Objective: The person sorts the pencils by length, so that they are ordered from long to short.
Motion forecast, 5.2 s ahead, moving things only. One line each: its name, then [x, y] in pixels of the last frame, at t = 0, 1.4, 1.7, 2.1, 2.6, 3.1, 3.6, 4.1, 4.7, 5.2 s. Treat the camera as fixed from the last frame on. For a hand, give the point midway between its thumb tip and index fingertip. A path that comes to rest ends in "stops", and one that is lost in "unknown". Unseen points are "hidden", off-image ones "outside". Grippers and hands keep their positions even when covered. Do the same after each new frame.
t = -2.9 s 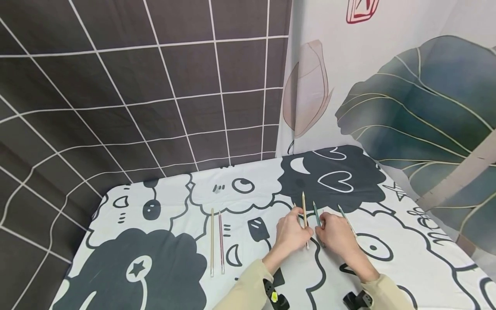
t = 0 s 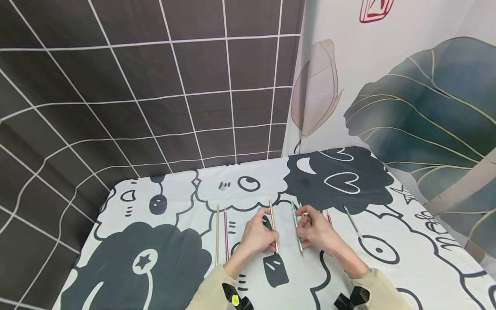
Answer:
medium yellow pencil: [274, 226] [248, 232] [245, 232] [242, 234] [239, 234] [238, 235] stops
longer green pencil: [298, 228] [277, 233] [272, 233] [270, 234] [264, 235] [251, 233] [240, 236] [235, 237] [232, 239] [229, 242]
left hand: [277, 225] [252, 233] [248, 234] [245, 234] [241, 235] [241, 236] [240, 238] [239, 243] stops
right hand: [301, 225] [287, 228] [285, 228] [283, 229] [278, 230] [268, 230] [257, 232] [253, 233] [250, 237] [249, 239]

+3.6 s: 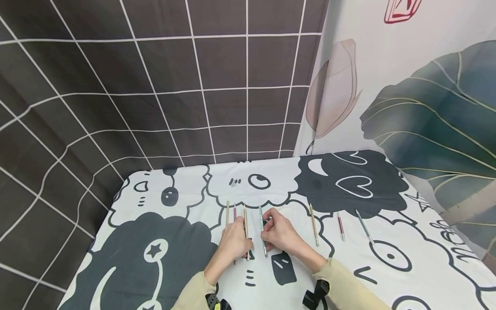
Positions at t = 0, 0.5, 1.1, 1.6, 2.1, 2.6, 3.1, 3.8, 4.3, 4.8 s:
medium yellow pencil: [246, 232] [246, 233] [246, 234] [245, 234] [245, 234] [245, 234] [245, 234] [245, 234] [244, 216] [245, 235]
longer green pencil: [263, 231] [259, 231] [256, 233] stops
left hand: [249, 235] [248, 239] [248, 242] [248, 242] [248, 242] [247, 242] [247, 243] [248, 240] [255, 233] [264, 225]
right hand: [267, 230] [262, 230] [259, 235] [258, 237] [258, 238] [257, 239] [257, 239] [257, 238] [264, 231] [275, 228]

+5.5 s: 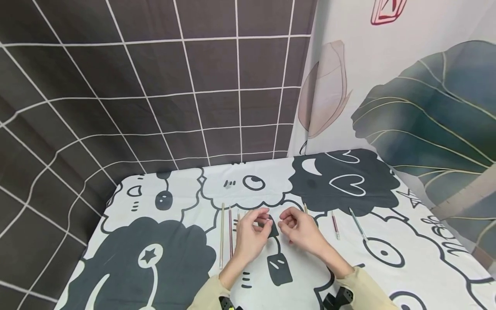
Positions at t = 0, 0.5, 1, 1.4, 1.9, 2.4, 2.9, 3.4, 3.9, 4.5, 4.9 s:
left hand: [273, 217] [283, 216] [290, 217] [293, 218] [298, 221] [303, 221] [306, 222] [308, 222] [310, 222] stops
right hand: [284, 224] [295, 221] [303, 218] [309, 217] [317, 215] [325, 215] [340, 209] [355, 208] [358, 208] [361, 210] [364, 211]

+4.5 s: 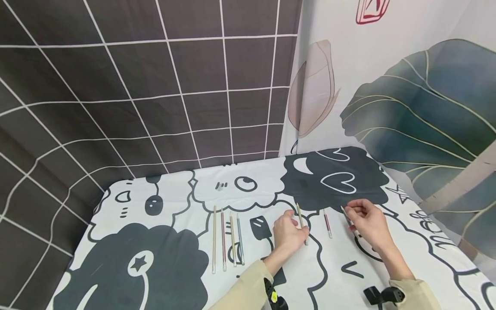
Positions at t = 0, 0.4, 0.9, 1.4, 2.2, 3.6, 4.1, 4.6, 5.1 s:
short yellow pencil: [301, 223] [301, 223] [301, 222] [300, 222] [299, 218] [297, 220] [294, 221] [291, 222] [288, 223]
shorter green pencil: [350, 222] [350, 222] [350, 222] [350, 222] [349, 221] [346, 221] [338, 221] [331, 222] [327, 222]
left hand: [304, 221] [305, 222] [306, 222] [305, 223] [304, 227] [302, 223] [299, 223] [296, 223] [292, 224]
right hand: [352, 208] [355, 209] [362, 214] [360, 218] [356, 221] [351, 219] [342, 218] [334, 219] [330, 219]

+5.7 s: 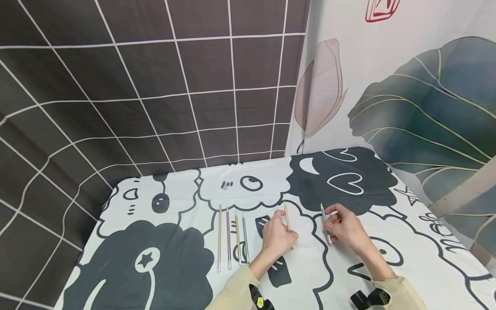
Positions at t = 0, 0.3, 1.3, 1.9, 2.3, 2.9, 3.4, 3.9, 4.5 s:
short yellow pencil: [289, 225] [285, 225] [273, 228] [268, 230] [265, 231] [262, 232] [259, 233] [257, 232] [254, 225]
shorter green pencil: [325, 224] [322, 224] [312, 225] [306, 228] [303, 229] [294, 231] [288, 232] stops
left hand: [292, 225] [288, 226] [277, 229] [273, 231] [268, 231] [265, 233] [262, 235] [260, 238] [258, 239]
right hand: [330, 220] [327, 221] [318, 222] [311, 225] [307, 226] [298, 228] [292, 227] stops

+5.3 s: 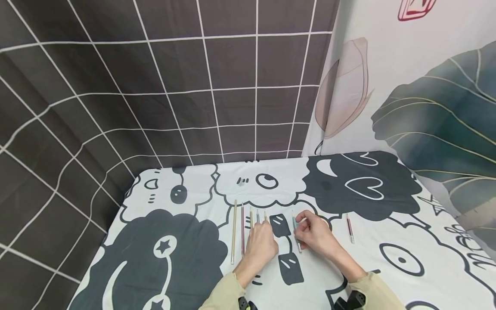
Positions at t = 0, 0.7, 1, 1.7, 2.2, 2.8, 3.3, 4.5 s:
shorter green pencil: [297, 233] [285, 233] [281, 234] [277, 235] stops
right hand: [301, 229] [288, 231] [285, 231] [281, 233] [281, 233] [281, 233] [281, 233] [283, 230]

